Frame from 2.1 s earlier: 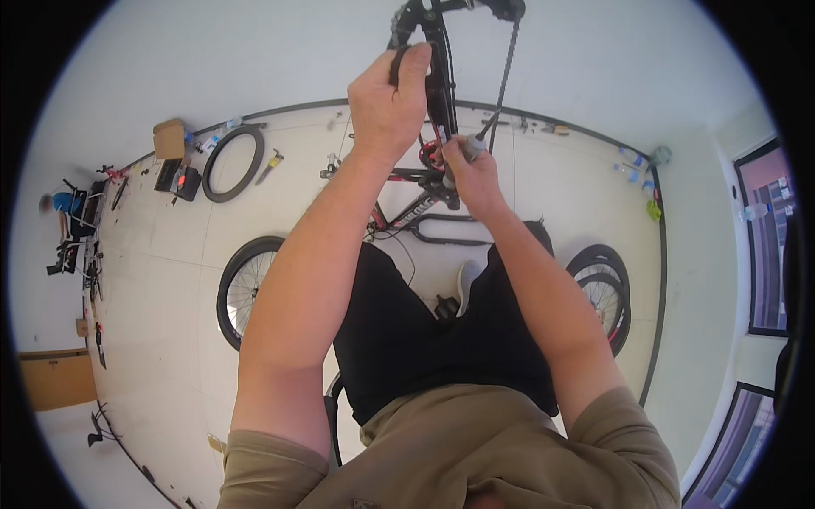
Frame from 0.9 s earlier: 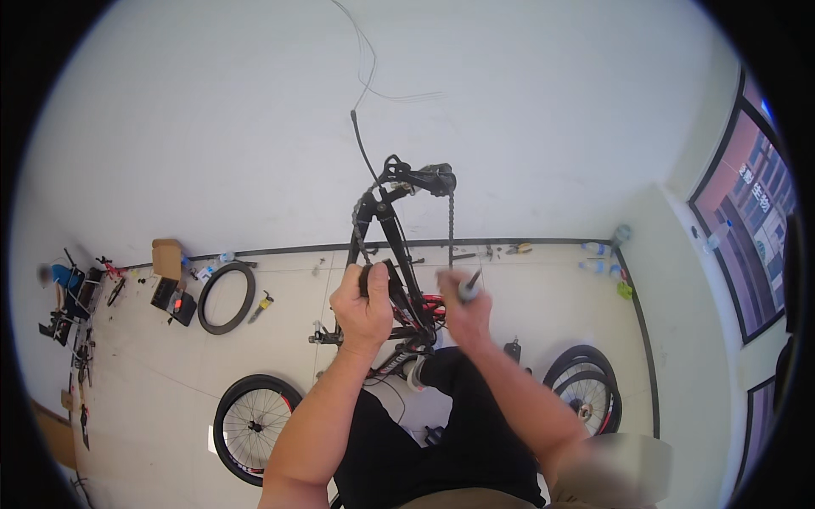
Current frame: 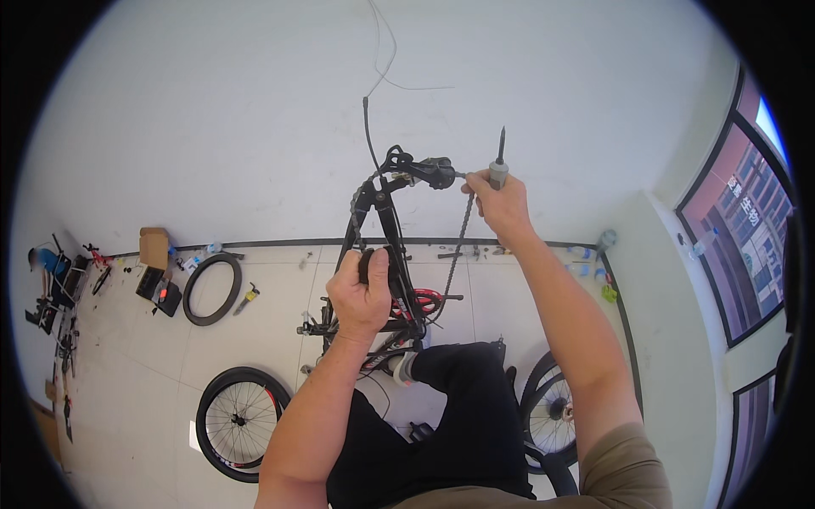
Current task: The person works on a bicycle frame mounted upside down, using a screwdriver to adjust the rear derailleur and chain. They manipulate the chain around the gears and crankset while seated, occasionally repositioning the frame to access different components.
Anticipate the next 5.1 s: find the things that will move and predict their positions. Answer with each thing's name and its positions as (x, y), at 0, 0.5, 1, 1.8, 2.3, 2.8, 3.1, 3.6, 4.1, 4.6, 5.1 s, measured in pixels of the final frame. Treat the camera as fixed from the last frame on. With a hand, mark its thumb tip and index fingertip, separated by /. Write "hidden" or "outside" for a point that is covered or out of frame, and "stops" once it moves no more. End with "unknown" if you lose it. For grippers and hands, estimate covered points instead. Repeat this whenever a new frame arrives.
grey-handled screwdriver: (498, 171) (484, 189) (471, 199) (486, 197) (462, 263) (413, 269) stops
black and red bicycle frame: (400, 295) (397, 294) (402, 295) (399, 294) (390, 284) (376, 284) stops
bicycle chain: (465, 223) (443, 234) (444, 238) (452, 229) (447, 208) (446, 218) (446, 209) (446, 211) (446, 215) (361, 171) (359, 165)
black shift cable with bare wire end: (365, 112) (365, 112) (365, 112) (365, 112) (365, 112) (365, 112) (365, 112) (365, 112) (308, 133) (305, 141) (297, 161)
left hand: (382, 251)/(371, 273) (378, 252)/(372, 271) (383, 253)/(373, 274) (383, 252)/(372, 275) (345, 229)/(347, 234) (357, 198)/(361, 198) (346, 175)/(351, 176) (359, 151)/(354, 145) (357, 164)/(354, 169) (340, 142)/(342, 164) (332, 173)/(338, 150)
right hand: (470, 177)/(471, 187) (456, 190)/(453, 196) (443, 204)/(449, 206) (455, 202)/(459, 198) (423, 259)/(431, 233) (383, 274)/(394, 271) stops

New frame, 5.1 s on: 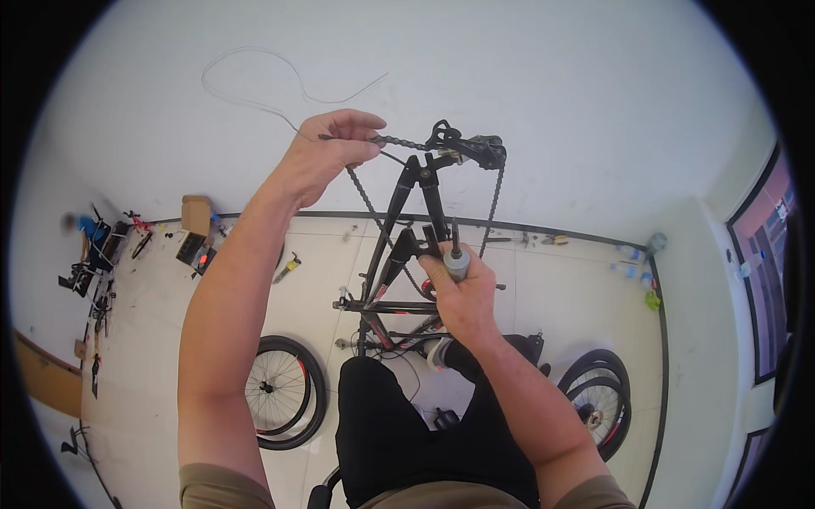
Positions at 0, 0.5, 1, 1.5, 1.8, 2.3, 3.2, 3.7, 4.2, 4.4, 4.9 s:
grey-handled screwdriver: (457, 260) (460, 256) (456, 254) (458, 260) (460, 264) (408, 167) (396, 133) (399, 147) (421, 145) (422, 144) (389, 155)
bicycle chain: (401, 143) (389, 142) (379, 150) (381, 157) (378, 158) (361, 165) (338, 168) (344, 177) (353, 183) (371, 176) (490, 192)
black shift cable with bare wire end: (329, 137) (330, 140) (360, 177) (362, 180) (318, 201) (313, 202) (316, 178) (346, 195) (354, 174) (345, 173) (318, 157)
left hand: (374, 150)/(382, 126) (349, 128)/(364, 136) (343, 187)/(348, 179) (340, 193)/(343, 185) (331, 179)/(344, 185) (340, 172)/(350, 179) (340, 153)/(357, 167) (350, 202)/(371, 177) (346, 197)/(348, 176) (346, 204)/(338, 168) (307, 209)/(315, 177)
right hand: (427, 261)/(434, 257) (427, 259)/(434, 257) (427, 257)/(433, 257) (428, 260)/(433, 257) (428, 265)/(432, 263) (397, 193)/(396, 170) (364, 170)/(373, 152) (362, 176)/(381, 158) (380, 162)/(390, 157) (381, 161)/(386, 157) (355, 180)/(370, 181)

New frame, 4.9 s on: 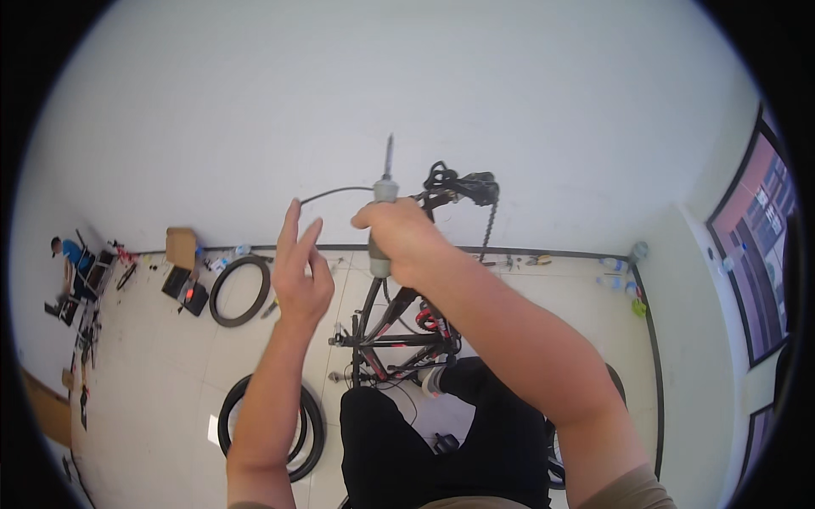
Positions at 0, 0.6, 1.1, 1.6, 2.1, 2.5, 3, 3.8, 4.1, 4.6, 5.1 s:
grey-handled screwdriver: (386, 191) (375, 196) (376, 191) (345, 206) (351, 203) (416, 211) (514, 237) (512, 232) (511, 239) (502, 247) (499, 250)
black and red bicycle frame: (397, 308) (397, 308) (397, 308) (397, 308) (397, 308) (397, 308) (430, 303) stops
bicycle chain: (490, 227) (493, 230) (489, 236) (381, 189) (489, 243) (481, 244) (484, 250) (488, 250) (491, 229) (482, 223) (482, 227)
black shift cable with bare wire end: (318, 195) (373, 114) stops
left hand: (304, 246)/(313, 214) (353, 275)/(358, 251) (374, 230)/(367, 220) (367, 194)/(364, 193) (376, 222)/(376, 224) (391, 198)/(395, 209) (418, 192)/(411, 214) (410, 194)/(407, 192) (411, 204)/(409, 196) (425, 201)/(411, 202) (432, 216)/(408, 203)
right hand: (355, 217)/(367, 217) (361, 227)/(357, 230) (363, 220)/(357, 216) (336, 209)/(343, 214) (344, 227)/(346, 218) (375, 211)/(362, 196) (491, 227)/(489, 217) (487, 225)/(484, 228) (487, 233)/(484, 235) (479, 242)/(477, 243) (476, 245)/(475, 246)

